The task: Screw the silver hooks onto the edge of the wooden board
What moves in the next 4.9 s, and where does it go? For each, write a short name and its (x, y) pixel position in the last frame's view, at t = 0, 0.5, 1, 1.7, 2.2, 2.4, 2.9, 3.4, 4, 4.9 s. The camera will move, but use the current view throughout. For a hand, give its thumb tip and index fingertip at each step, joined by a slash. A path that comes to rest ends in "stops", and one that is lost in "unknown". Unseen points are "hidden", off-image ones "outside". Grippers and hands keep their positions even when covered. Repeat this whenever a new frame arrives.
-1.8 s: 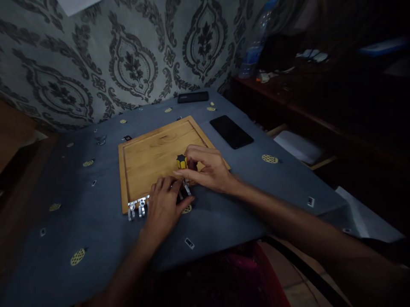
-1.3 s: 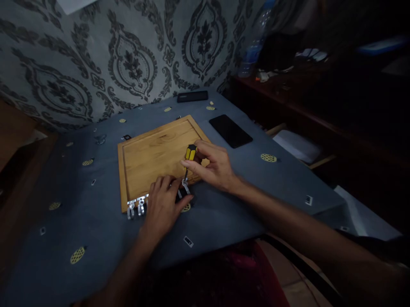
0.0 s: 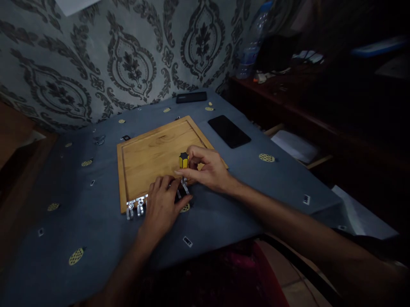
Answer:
yellow and black screwdriver: (184, 165) (188, 161) (185, 164) (184, 166) (194, 156) (190, 160) (185, 164) (184, 166) (190, 159) (183, 169)
right hand: (172, 173)/(191, 168) (178, 163)/(192, 165) (176, 168)/(191, 168) (173, 171)/(190, 171) (184, 155)/(197, 161) (181, 160)/(195, 165) (177, 165)/(193, 168) (173, 171)/(189, 171) (180, 162)/(192, 164) (177, 173)/(185, 176)

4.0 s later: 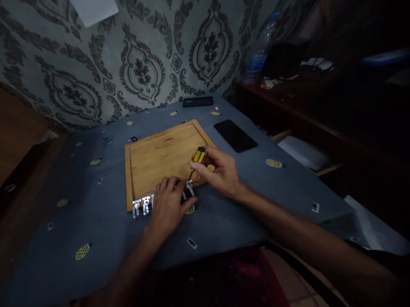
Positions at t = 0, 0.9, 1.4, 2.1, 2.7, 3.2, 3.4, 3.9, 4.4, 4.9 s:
yellow and black screwdriver: (197, 161) (190, 170) (198, 160) (195, 163) (191, 168) (197, 164) (204, 156) (195, 164) (192, 168) (213, 146)
right hand: (187, 163)/(198, 166) (185, 174)/(192, 178) (190, 160)/(200, 164) (187, 165)/(200, 171) (185, 174)/(182, 172) (186, 165)/(197, 168) (193, 158)/(203, 162) (187, 166)/(198, 171) (183, 172)/(195, 178) (203, 145)/(204, 151)

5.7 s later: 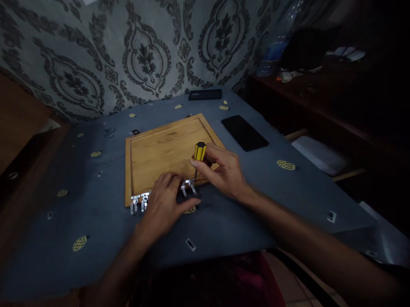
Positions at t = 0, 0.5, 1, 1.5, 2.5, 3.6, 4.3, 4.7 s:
yellow and black screwdriver: (199, 158) (198, 158) (198, 158) (200, 161) (195, 164) (214, 145) (199, 158) (197, 163)
left hand: (197, 198)/(186, 180) (198, 198)/(189, 170) (193, 194)/(187, 168) (191, 192)/(187, 177) (192, 192)/(188, 179) (192, 193)/(187, 170) (191, 193)/(187, 171) (192, 193)/(188, 175)
right hand: (190, 160)/(204, 168) (190, 160)/(204, 169) (190, 160)/(207, 169) (190, 165)/(209, 173) (191, 171)/(201, 175) (202, 148)/(214, 153) (190, 162)/(205, 166) (189, 167)/(204, 171)

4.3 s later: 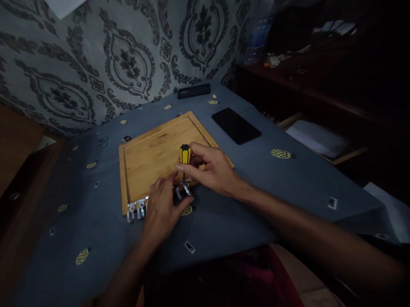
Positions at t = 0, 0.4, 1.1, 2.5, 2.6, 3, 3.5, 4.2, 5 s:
yellow and black screwdriver: (185, 159) (184, 165) (181, 168) (185, 163) (185, 163) (183, 166) (180, 170) (185, 163) (184, 169)
left hand: (186, 194)/(179, 173) (187, 195)/(181, 177) (187, 194)/(182, 181) (188, 195)/(181, 174) (187, 195)/(181, 174) (187, 195)/(183, 179) (187, 195)/(182, 180) (187, 195)/(180, 174) (187, 195)/(183, 181)
right hand: (176, 165)/(192, 168) (176, 170)/(191, 173) (172, 176)/(184, 175) (173, 167)/(191, 169) (173, 168)/(191, 170) (173, 174)/(182, 174) (170, 174)/(189, 178) (175, 164)/(193, 172) (174, 175)/(179, 174)

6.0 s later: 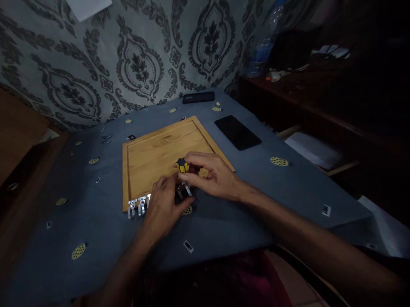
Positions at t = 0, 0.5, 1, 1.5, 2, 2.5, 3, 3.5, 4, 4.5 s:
yellow and black screwdriver: (184, 169) (184, 170) (202, 149) (197, 154) (196, 155) (192, 159) (188, 163) (189, 165) (190, 165) (190, 168)
right hand: (179, 175)/(181, 175) (176, 173)/(192, 176) (191, 151)/(202, 156) (189, 156)/(197, 161) (188, 157)/(195, 162) (184, 163)/(192, 168) (181, 167)/(193, 172) (180, 169)/(199, 172) (181, 170)/(199, 173) (180, 173)/(200, 171)

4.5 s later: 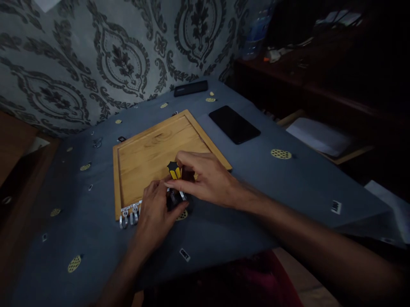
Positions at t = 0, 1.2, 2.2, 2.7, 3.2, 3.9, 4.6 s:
yellow and black screwdriver: (176, 174) (183, 162) (185, 153) (180, 151) (166, 156) stops
right hand: (164, 181)/(187, 177) (172, 166)/(190, 174) (175, 154)/(189, 162) (174, 148)/(182, 147) (177, 151)/(182, 148) (172, 157)/(178, 156) (171, 158)/(177, 156)

